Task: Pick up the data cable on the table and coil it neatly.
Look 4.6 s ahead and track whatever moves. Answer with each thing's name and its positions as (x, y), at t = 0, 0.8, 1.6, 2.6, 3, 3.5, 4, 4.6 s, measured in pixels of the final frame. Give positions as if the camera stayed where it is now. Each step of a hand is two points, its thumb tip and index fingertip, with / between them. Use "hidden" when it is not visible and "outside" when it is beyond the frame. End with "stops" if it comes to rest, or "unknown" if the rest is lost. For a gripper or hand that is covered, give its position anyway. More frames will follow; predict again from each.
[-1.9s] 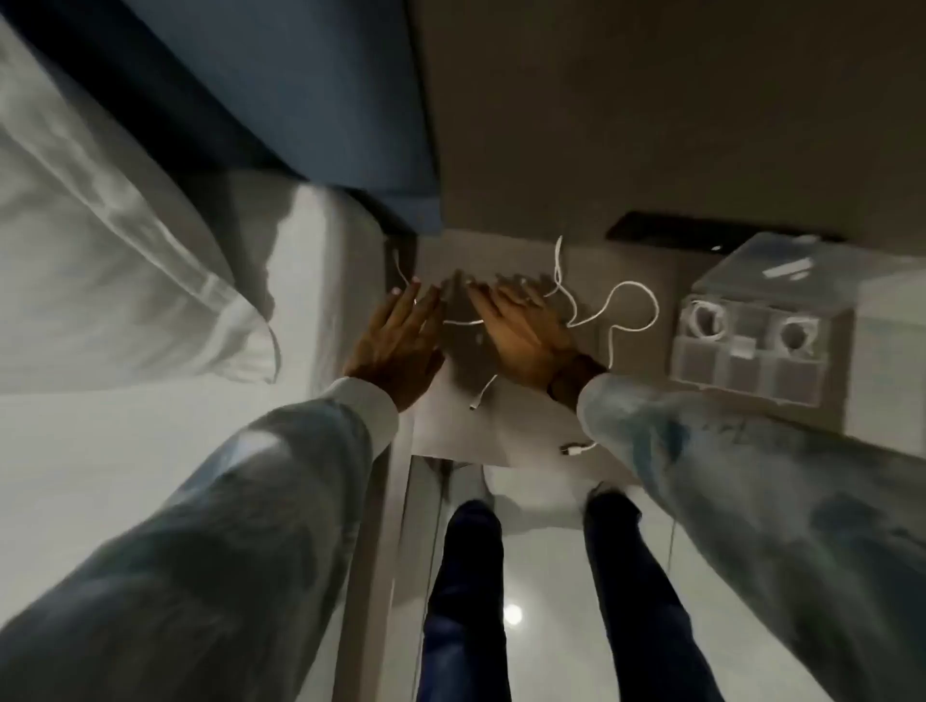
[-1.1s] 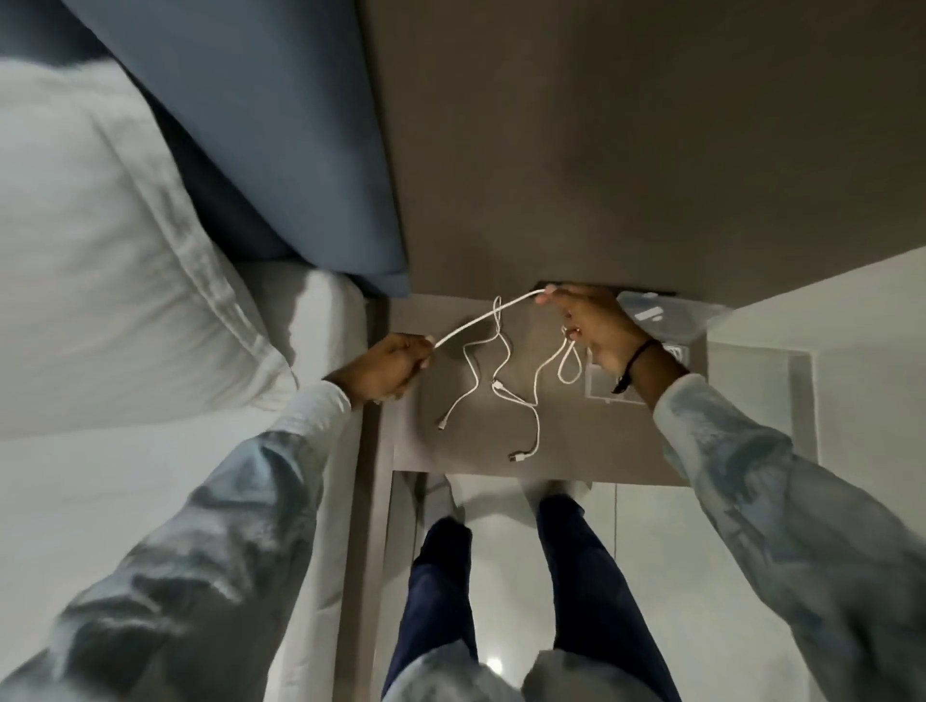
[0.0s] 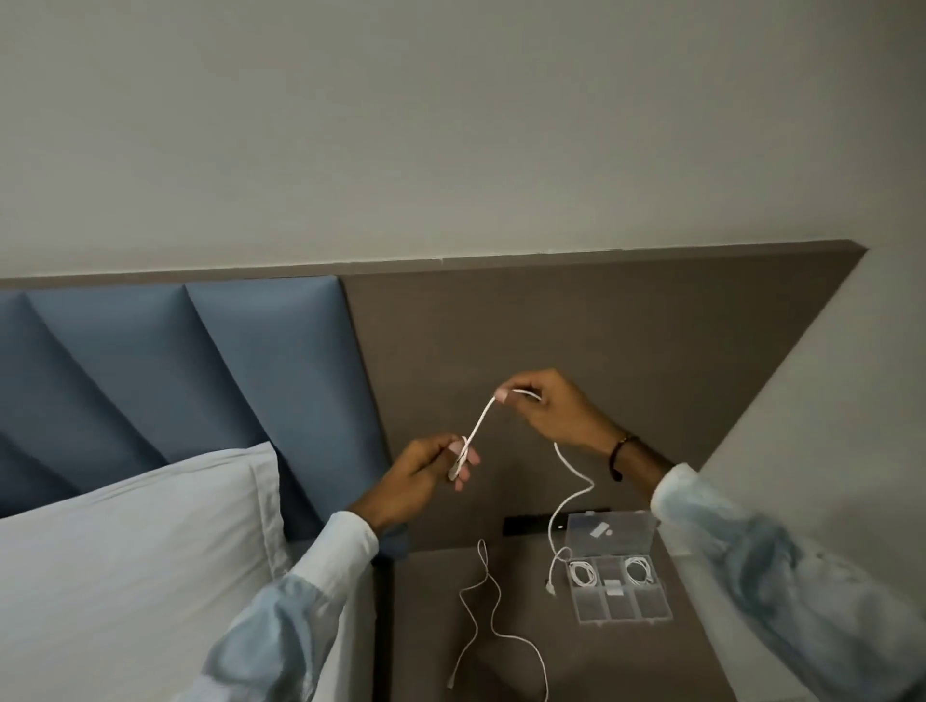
white data cable: (524, 394) (469, 427) (463, 436) (429, 395) (461, 442) (470, 441) (495, 443) (493, 439)
left hand: (459, 445)/(475, 466) (442, 444)/(457, 463) (450, 438)/(481, 454) (416, 370)/(441, 373) (461, 416)/(476, 449) (451, 413)/(459, 447) (480, 429)/(492, 439) (468, 415)/(484, 437)
right hand: (499, 396)/(494, 402) (466, 427)/(464, 435) (485, 410)/(481, 405) (460, 462)/(449, 472) (471, 423)/(463, 423) (507, 437)/(498, 428) (508, 421)/(506, 417) (485, 450)/(481, 442)

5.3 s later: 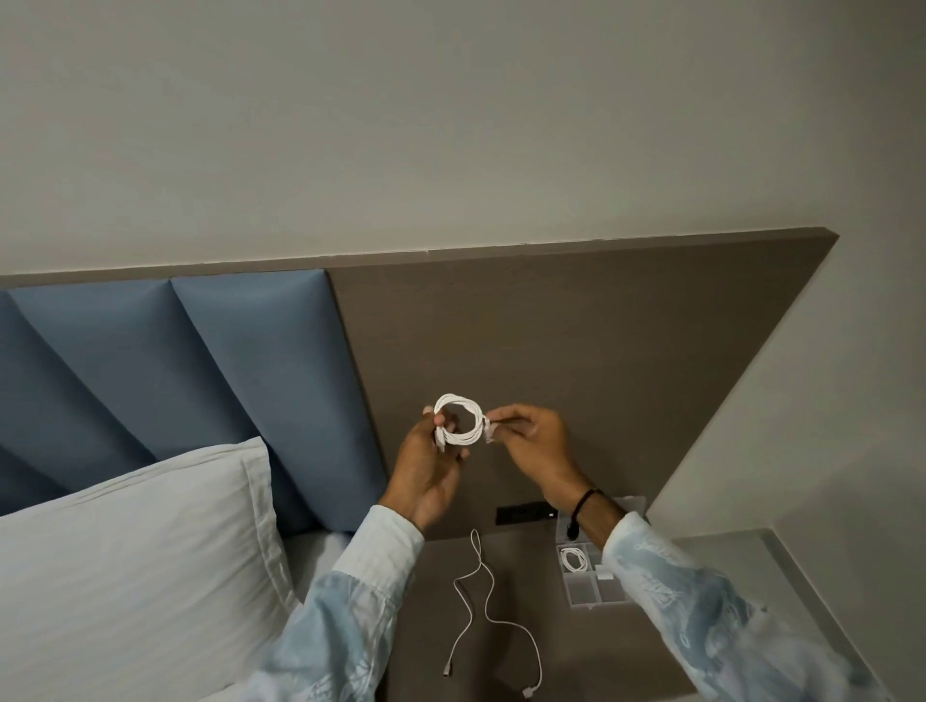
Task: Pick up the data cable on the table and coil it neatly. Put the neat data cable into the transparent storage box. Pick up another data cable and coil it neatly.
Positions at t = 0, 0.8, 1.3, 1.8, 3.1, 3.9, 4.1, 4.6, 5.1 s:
white data cable: (460, 420) (545, 452) (586, 537) (585, 586) stops
white data cable: (483, 585) (483, 585) (483, 585) (483, 585) (483, 585) (483, 585) (483, 585) (480, 549) (434, 489)
left hand: (443, 417)/(441, 420) (525, 447)/(547, 449) (571, 538)/(587, 535) (570, 583)/(571, 582) (572, 593)/(570, 581) (569, 603)/(569, 604) (513, 628)/(513, 624) (454, 657)/(457, 653) (439, 549)/(447, 541)
right hand: (496, 431)/(489, 423) (557, 459)/(549, 448) (597, 534)/(587, 530) (594, 579)/(595, 575) (596, 584)/(591, 587) (603, 589)/(596, 580) (581, 606)/(576, 604) (491, 637)/(481, 625) (462, 579)/(460, 590)

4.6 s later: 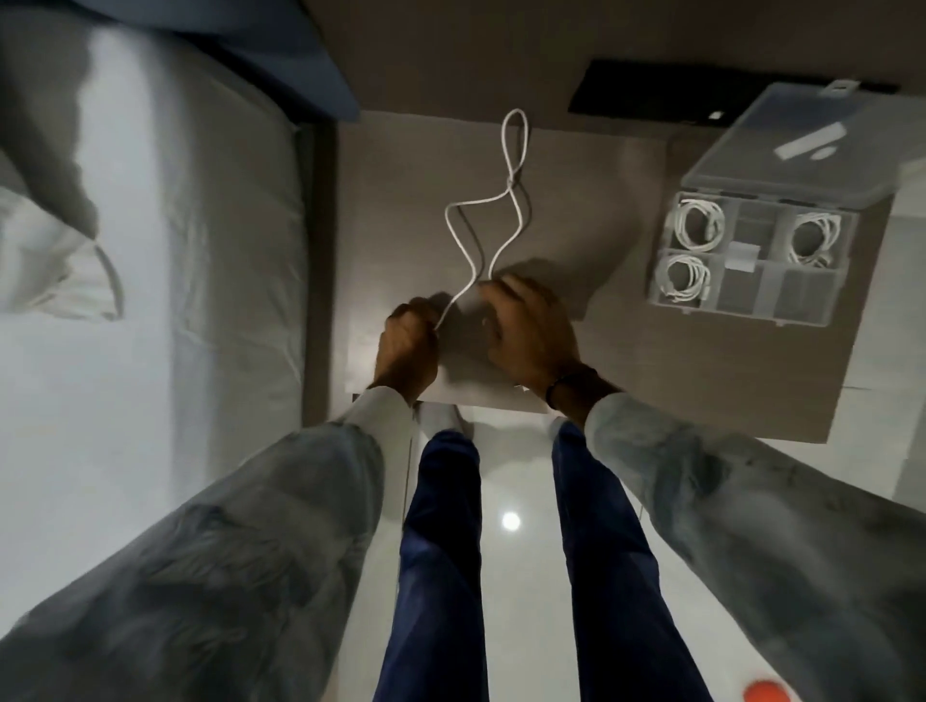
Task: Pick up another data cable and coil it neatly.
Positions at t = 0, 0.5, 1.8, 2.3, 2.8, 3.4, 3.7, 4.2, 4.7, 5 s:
white data cable: (495, 232) (427, 204) hidden hidden hidden hidden hidden hidden hidden hidden
left hand: (429, 324)/(437, 316) (316, 157)/(337, 134) unknown
right hand: (495, 322)/(484, 297) (440, 250)/(427, 276) unknown

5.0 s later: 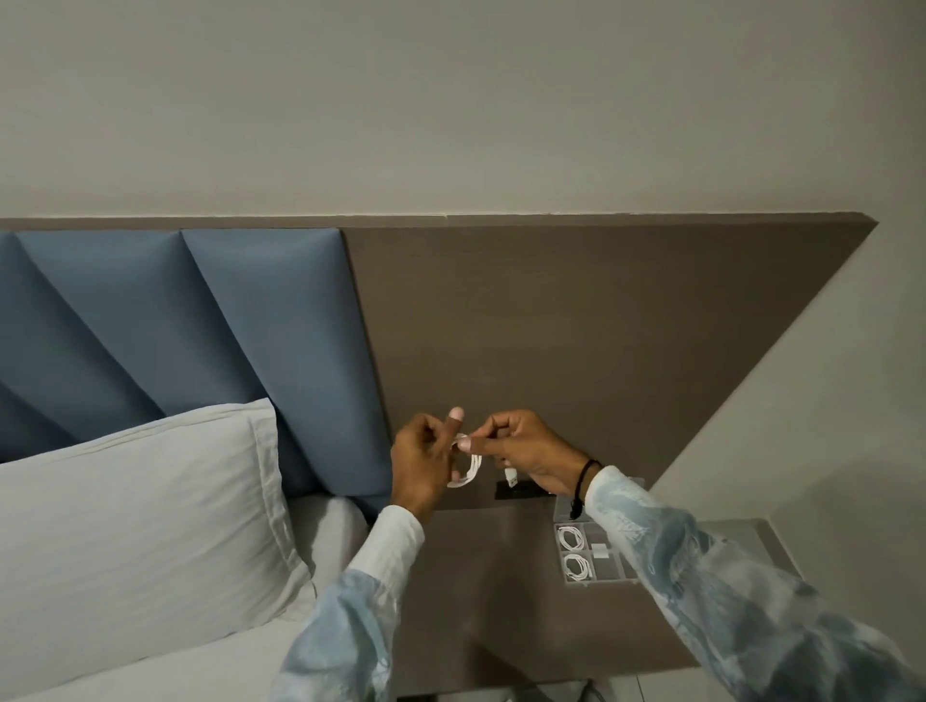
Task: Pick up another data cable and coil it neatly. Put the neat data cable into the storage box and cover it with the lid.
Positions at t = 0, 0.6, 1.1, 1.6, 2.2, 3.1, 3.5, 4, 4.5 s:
white data cable: (464, 462) (451, 452) (473, 443) (461, 440) (468, 445) (558, 490) (637, 545) (641, 560) (636, 557)
left hand: (460, 409)/(446, 439) (445, 446)/(442, 433) (462, 441)/(462, 431) (454, 436)/(450, 425) (459, 437)/(458, 425) (551, 496)/(542, 488) (628, 553)/(620, 548) (623, 573)/(626, 564) (623, 566)/(627, 565)
right hand: (460, 446)/(474, 447) (481, 450)/(480, 443) (484, 422)/(478, 419) (474, 427)/(468, 436) (471, 461)/(479, 432) (570, 497)/(565, 499) (654, 558)/(649, 559) (650, 573)/(651, 571) (645, 567)/(647, 568)

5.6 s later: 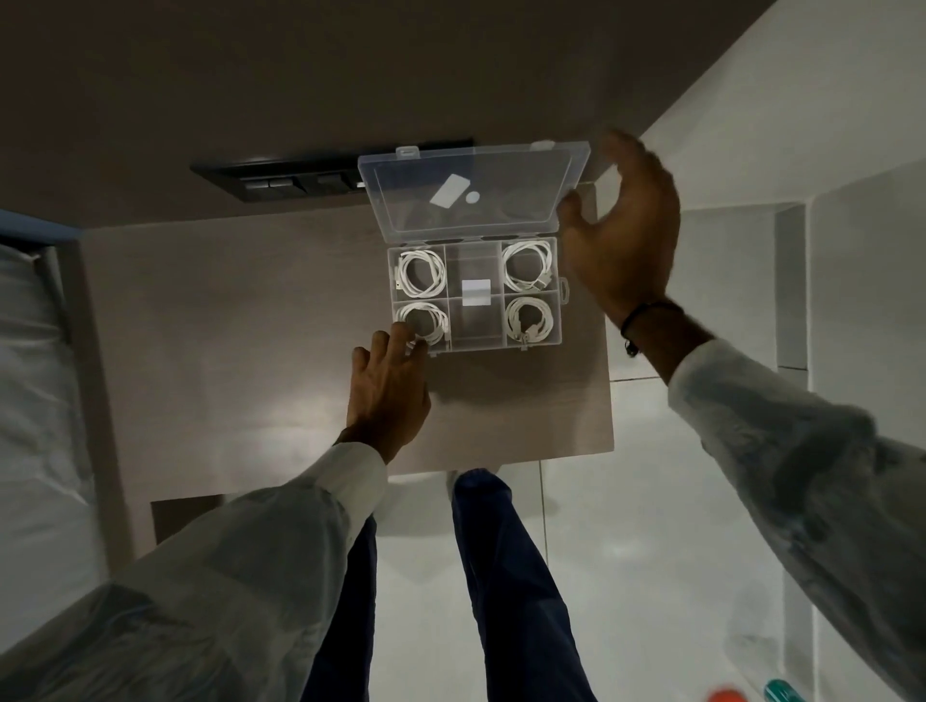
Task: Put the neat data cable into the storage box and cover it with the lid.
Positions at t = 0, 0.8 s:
transparent storage box lid: (475, 191) (473, 295)
left hand: (415, 374)/(419, 340) (391, 368)/(381, 339)
right hand: (568, 191)/(600, 144) (536, 356)/(545, 332)

